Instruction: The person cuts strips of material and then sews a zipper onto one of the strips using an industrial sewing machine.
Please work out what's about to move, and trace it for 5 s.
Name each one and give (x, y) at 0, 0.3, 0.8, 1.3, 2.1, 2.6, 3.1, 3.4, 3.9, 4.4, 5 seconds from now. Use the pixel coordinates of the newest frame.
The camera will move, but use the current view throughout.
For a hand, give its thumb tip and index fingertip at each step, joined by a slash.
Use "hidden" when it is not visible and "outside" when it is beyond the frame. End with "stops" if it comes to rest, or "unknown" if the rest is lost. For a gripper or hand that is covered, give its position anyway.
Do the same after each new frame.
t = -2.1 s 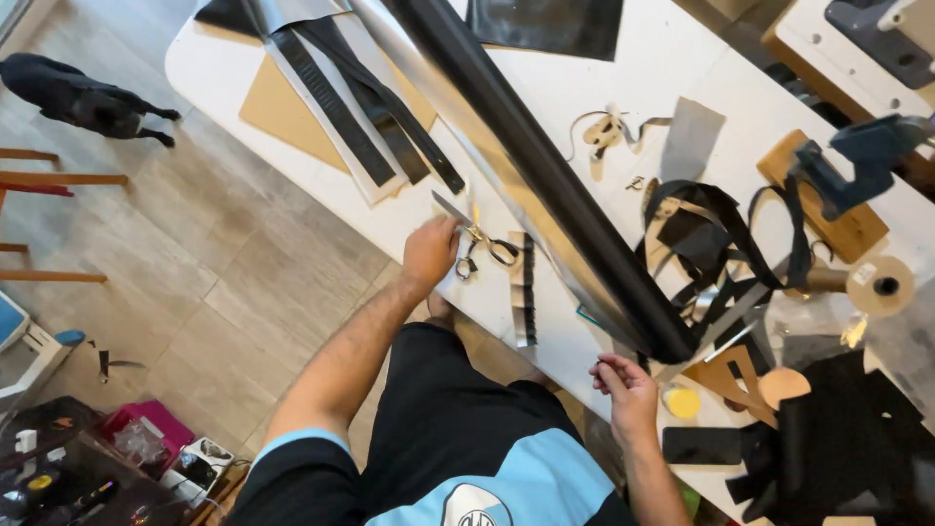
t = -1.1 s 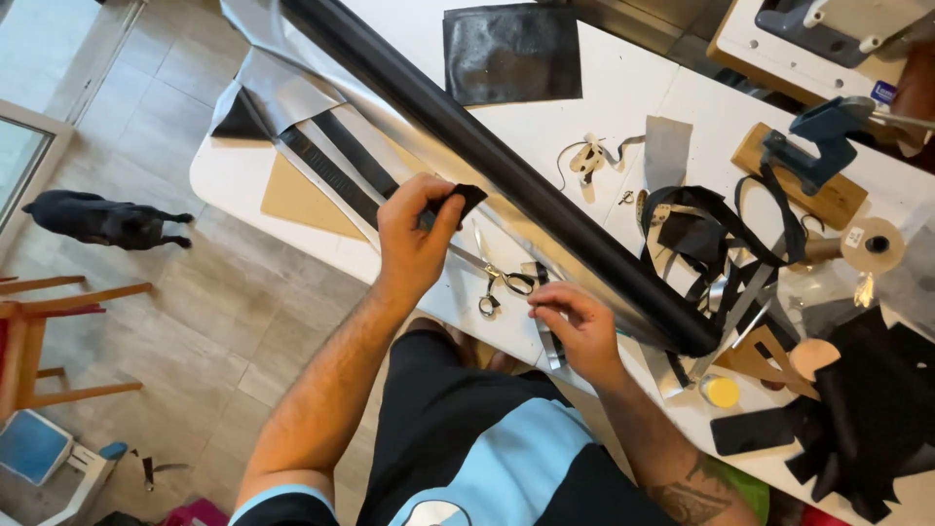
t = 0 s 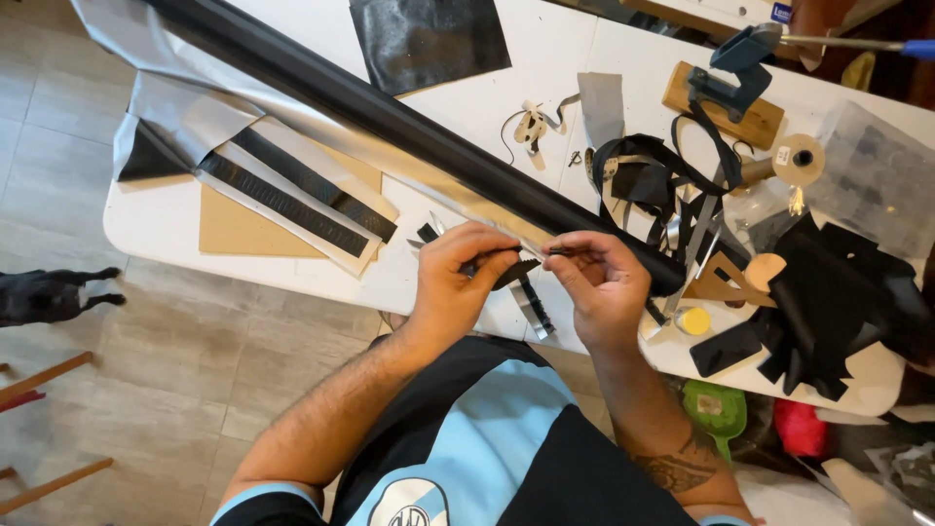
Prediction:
black zipper: (504, 273) (508, 266) (536, 265) (549, 266) (542, 271) (554, 287) (555, 290) (546, 277) (543, 276) (539, 282) (528, 278)
small zipper slider: (544, 254) (543, 258) (549, 254) (552, 258) (557, 264) (551, 294) (550, 298) (536, 287) (539, 289) (538, 295) hidden
left hand: (518, 247)/(520, 240) (539, 256)/(542, 252) (540, 245)/(543, 242) (552, 246)/(557, 243) (550, 256)/(556, 253) (545, 277)/(550, 283) (555, 277)/(557, 280) (536, 267)/(535, 270) (536, 274)/(535, 272) (536, 281)/(537, 279) (520, 277)/(532, 232)
right hand: (549, 256)/(561, 239) (537, 260)/(544, 248) (547, 270)/(566, 236) (574, 249)/(580, 236) (554, 260)/(558, 250) (530, 324)/(558, 267) (563, 286)/(572, 279) (559, 280)/(578, 271) (546, 278)/(551, 260) (546, 279)/(540, 272) (532, 284)/(532, 260)

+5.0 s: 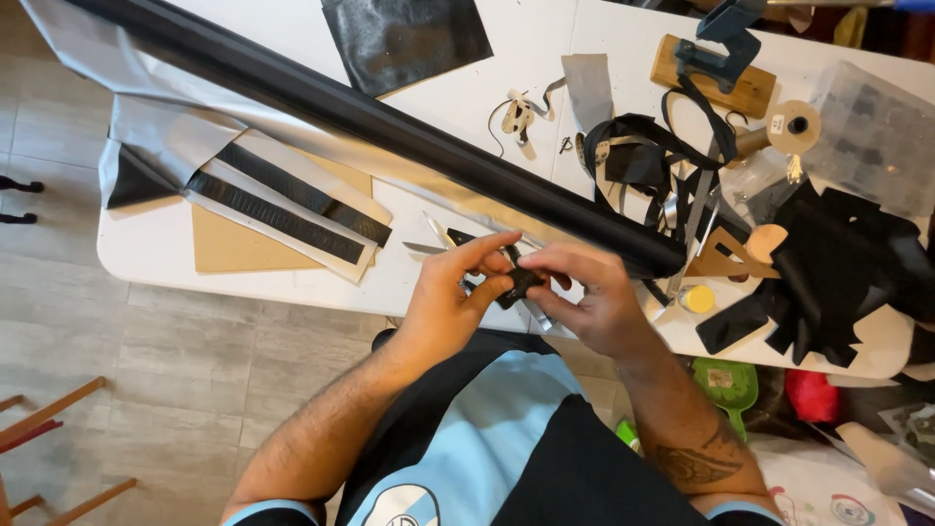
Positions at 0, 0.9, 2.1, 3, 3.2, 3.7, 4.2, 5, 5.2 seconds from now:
black zipper: (517, 282) (505, 283) (223, 380) (219, 448) (216, 449) outside outside outside outside
black textured leather strip: (304, 194) (304, 194) (252, 193) (226, 226) (146, 289) outside outside outside outside
bunch of silver and black strips: (276, 218) (276, 218) (276, 218) (262, 245) (235, 311) outside outside outside outside
left hand: (510, 280)/(518, 234) (500, 298)/(506, 256) (249, 364)/(245, 382) (227, 431)/(234, 441) (218, 437)/(232, 441) outside outside outside outside
right hand: (523, 286)/(520, 263) (526, 285)/(517, 289) (346, 227)/(353, 203) (312, 255)/(305, 239) (236, 297)/(222, 279) outside outside outside outside

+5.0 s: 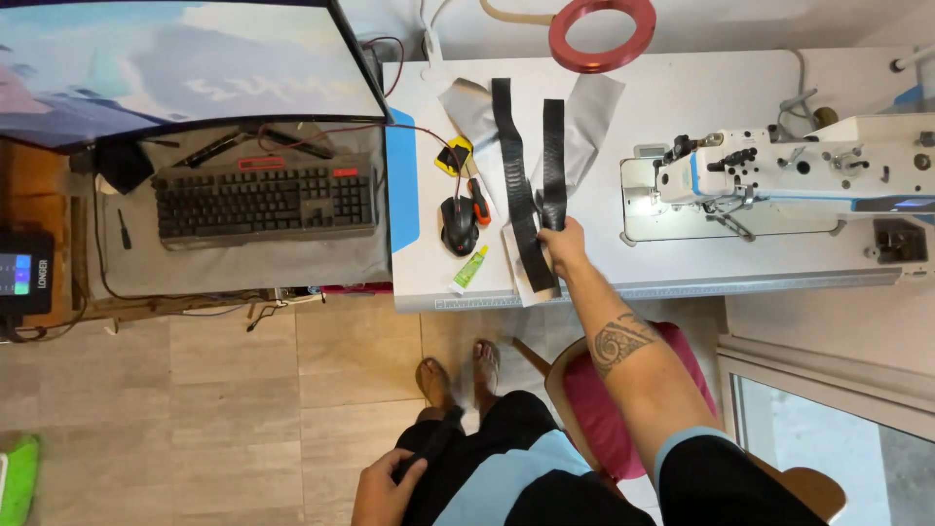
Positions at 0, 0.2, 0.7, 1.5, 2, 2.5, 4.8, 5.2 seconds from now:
black zipper: (431, 443) (405, 435) (435, 404) (494, 345) hidden hidden hidden (783, 300)
left hand: (424, 461)/(417, 458) (426, 456)/(421, 454) (426, 414)/(424, 415) (474, 378)/(470, 373) (506, 349)/(498, 361) unknown
right hand: (541, 232)/(546, 223) (546, 229)/(566, 215) (720, 524)/outside outside (699, 289)/(702, 263) (712, 299)/(698, 257) unknown

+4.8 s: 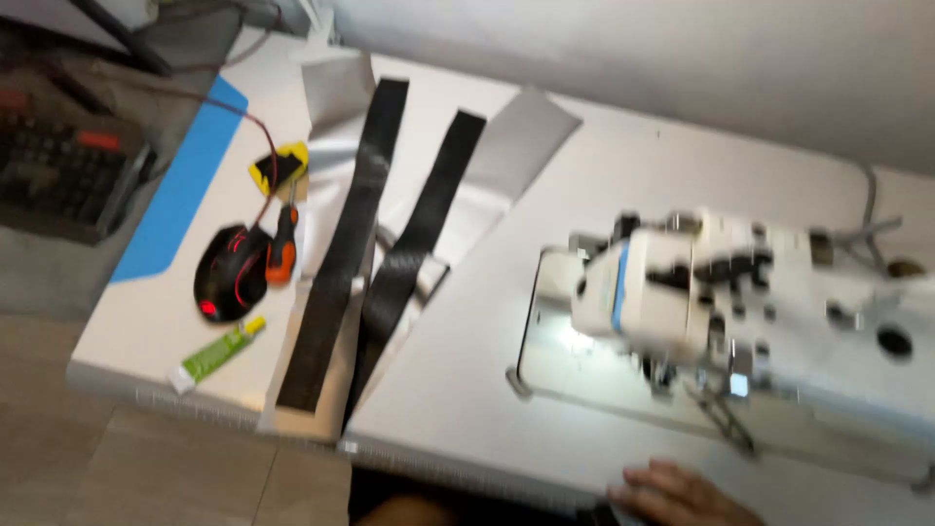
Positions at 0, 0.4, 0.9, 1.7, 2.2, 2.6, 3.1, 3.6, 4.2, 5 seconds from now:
black zipper: hidden outside outside (581, 517) (588, 506) (598, 519) outside outside (531, 518) (532, 476)
black textured leather strip: (424, 226) (424, 226) (424, 226) (401, 265) (403, 180) (382, 248) outside (512, 431) (505, 457) (509, 433)
left hand: (517, 403)/(520, 394) outside outside (461, 197)/(441, 185) (399, 137)/(403, 119) (389, 111)/(365, 133) (339, 462)/(297, 455) (515, 427)/(517, 405) (526, 472)/(531, 458) (522, 465)/(524, 460)

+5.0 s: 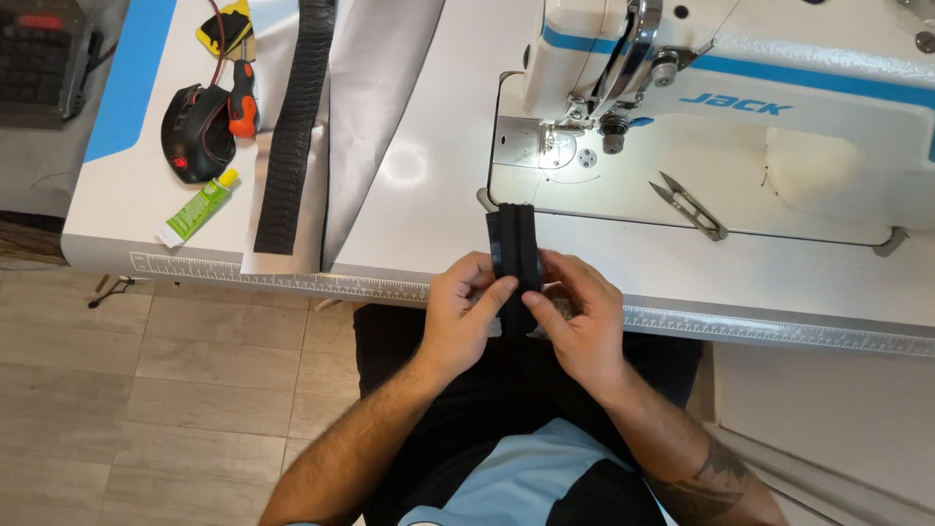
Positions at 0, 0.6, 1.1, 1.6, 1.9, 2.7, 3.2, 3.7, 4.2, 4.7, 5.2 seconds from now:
black zipper: (522, 285) (538, 289) (534, 293) (539, 295) (547, 289) (522, 290) (521, 282) (562, 273) (567, 342) (553, 349) (532, 289)
black textured leather strip: (498, 260) (523, 301) (530, 300) (532, 295) (535, 284) (508, 258) (504, 232) (510, 231) (479, 207) (445, 138) (443, 126)
left hand: (511, 278)/(513, 275) (510, 215)/(513, 209) (545, 190)/(538, 194) (482, 114)/(497, 113) (513, 151)/(518, 152) (514, 188)/(513, 190) (507, 172)/(504, 153) (495, 159)/(500, 148) (436, 87)/(451, 74) (452, 4)/outside (483, 399)/(490, 282)
right hand: (530, 292)/(542, 254) (532, 275)/(539, 269) (529, 277)/(533, 270) (534, 281)/(541, 272) (547, 269)/(547, 265) (527, 236)/(517, 228) (532, 234)/(514, 228) (557, 244)/(550, 243) (594, 319)/(579, 305) (583, 334)/(575, 318) (621, 214)/(612, 212)

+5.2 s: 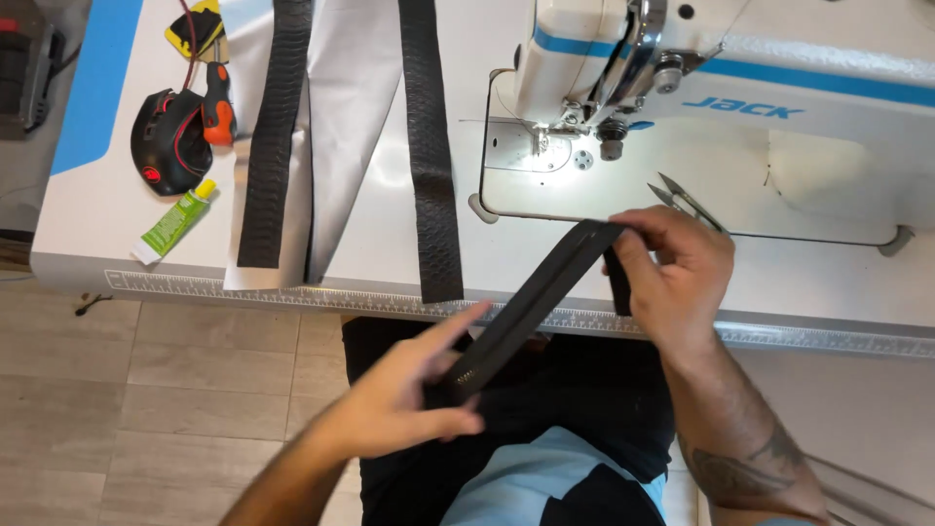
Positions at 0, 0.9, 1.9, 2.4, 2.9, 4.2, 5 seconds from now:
black zipper: (529, 307) (506, 303) (526, 420) (527, 442) (553, 393) (534, 258) (528, 246)
black textured leather strip: (430, 146) (430, 146) (425, 134) (427, 129) (474, 377) (511, 227) (508, 180)
left hand: (478, 428)/(484, 299) (524, 339)/(507, 380) outside outside (545, 369)/(554, 361) (518, 179)/(512, 165) (516, 178)/(510, 168)
right hand: (623, 225)/(614, 223) (539, 395)/(517, 324) (534, 430)/(525, 432) (538, 460)/(529, 458) (576, 440)/(538, 424) (536, 211)/(522, 207) (528, 221)/(521, 214)

